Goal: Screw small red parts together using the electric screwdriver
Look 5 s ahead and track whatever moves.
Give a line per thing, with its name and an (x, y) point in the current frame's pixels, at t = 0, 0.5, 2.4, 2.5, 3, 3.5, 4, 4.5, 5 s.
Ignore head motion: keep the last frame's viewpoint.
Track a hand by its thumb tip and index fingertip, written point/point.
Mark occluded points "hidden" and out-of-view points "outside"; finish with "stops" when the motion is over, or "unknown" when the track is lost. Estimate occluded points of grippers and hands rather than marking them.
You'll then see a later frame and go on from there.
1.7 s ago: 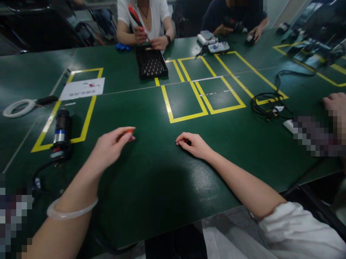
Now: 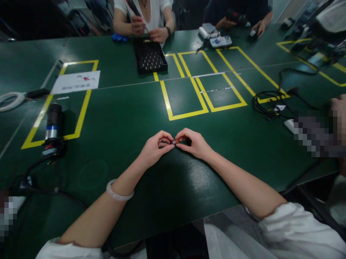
black electric screwdriver with blue label: (53, 127) (53, 127) (78, 128) (95, 126) (161, 121) (168, 123) (167, 122) (152, 121) (110, 121)
small red part: (175, 142) (175, 141) (175, 141) (175, 140) (178, 136) (175, 138) (173, 139) (152, 141) (115, 140)
left hand: (175, 146)/(172, 141) (176, 145)/(174, 141) (104, 145)/(87, 137) (113, 145)/(97, 135) (170, 147)/(161, 127) (176, 148)/(167, 127) (179, 139)/(168, 122) (159, 142)/(154, 125) unknown
right hand: (177, 145)/(176, 141) (178, 145)/(176, 141) (177, 144)/(176, 141) (177, 144)/(176, 140) (181, 139)/(180, 136) (180, 141)/(177, 138) (183, 140)/(175, 141) (181, 142)/(173, 139) (180, 142)/(174, 141)

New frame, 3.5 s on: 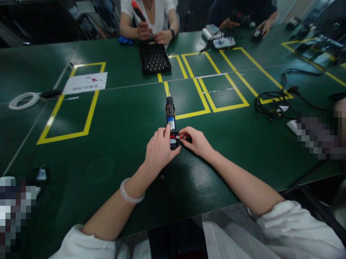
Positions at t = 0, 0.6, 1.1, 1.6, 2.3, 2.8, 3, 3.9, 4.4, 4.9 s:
black electric screwdriver with blue label: (171, 122) (171, 120) (156, 119) (118, 120) (72, 120) stops
small red part: (178, 137) (176, 137) (156, 140) (121, 138) (69, 135) (160, 132) (178, 140) stops
left hand: (178, 146)/(170, 126) (181, 138)/(171, 121) (162, 140)/(158, 124) unknown
right hand: (183, 140)/(179, 137) (185, 139)/(177, 139) (183, 141)/(176, 137) (182, 141)/(176, 140) (180, 141)/(176, 141) (181, 143)/(176, 141) (177, 147)/(176, 141) (178, 144)/(178, 140) stops

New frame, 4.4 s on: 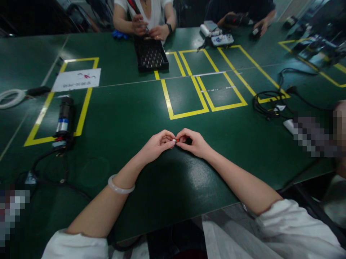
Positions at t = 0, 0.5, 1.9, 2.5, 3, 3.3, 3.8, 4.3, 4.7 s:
black electric screwdriver with blue label: (64, 119) (64, 119) (64, 119) (98, 121) (130, 123) (150, 125) (173, 124) stops
left hand: (177, 143)/(175, 140) (177, 145)/(174, 140) (138, 127)/(136, 119) unknown

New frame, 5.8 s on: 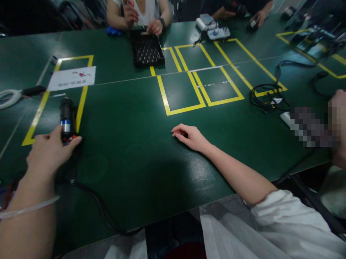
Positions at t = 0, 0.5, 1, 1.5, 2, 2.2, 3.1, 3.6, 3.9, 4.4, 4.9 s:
black electric screwdriver with blue label: (67, 121) (60, 116) stops
small red part: (71, 138) (87, 127) (171, 138) stops
left hand: (83, 135)/(64, 128) (101, 123)/(100, 121) (174, 136)/(173, 132) (170, 133)/(170, 137) (170, 135)/(172, 136) (170, 136)/(172, 136) (172, 139)/(171, 137) stops
right hand: (176, 136)/(172, 134) (175, 136)/(171, 135) (172, 142)/(171, 137) (173, 140)/(173, 136) stops

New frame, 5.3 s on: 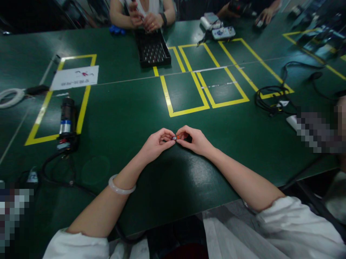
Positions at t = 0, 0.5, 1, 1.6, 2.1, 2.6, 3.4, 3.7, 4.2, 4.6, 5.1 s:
black electric screwdriver with blue label: (67, 121) (67, 121) (67, 121) (67, 121) hidden hidden (168, 121) (169, 121) (165, 119) (121, 120) (61, 119)
small red part: (175, 137) (176, 137) (175, 138) (176, 137) (176, 138) (175, 137) (175, 136) (175, 136) (164, 138) (120, 139) (63, 136)
left hand: (177, 143)/(174, 138) (177, 141)/(174, 136) (177, 143)/(173, 137) (133, 124)/(130, 114) unknown

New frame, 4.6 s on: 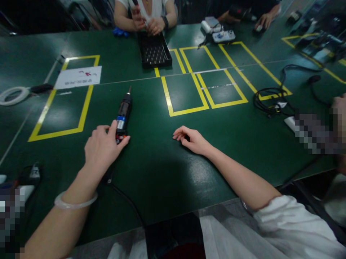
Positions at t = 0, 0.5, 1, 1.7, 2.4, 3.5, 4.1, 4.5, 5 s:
black electric screwdriver with blue label: (123, 117) (65, 116) stops
small red part: (121, 137) (65, 133) (64, 122) (174, 138) stops
left hand: (130, 136)/(117, 123) (78, 130)/(60, 128) (80, 122)/(74, 121) (172, 132)/(176, 132) (176, 140)/(173, 138) (175, 141)/(173, 136) (174, 137)/(173, 135) (141, 134)/(142, 129) (76, 133)/(61, 131)
right hand: (183, 141)/(174, 137) (182, 141)/(174, 139) (181, 141)/(173, 139) (174, 142)/(175, 138) (175, 139)/(175, 135) stops

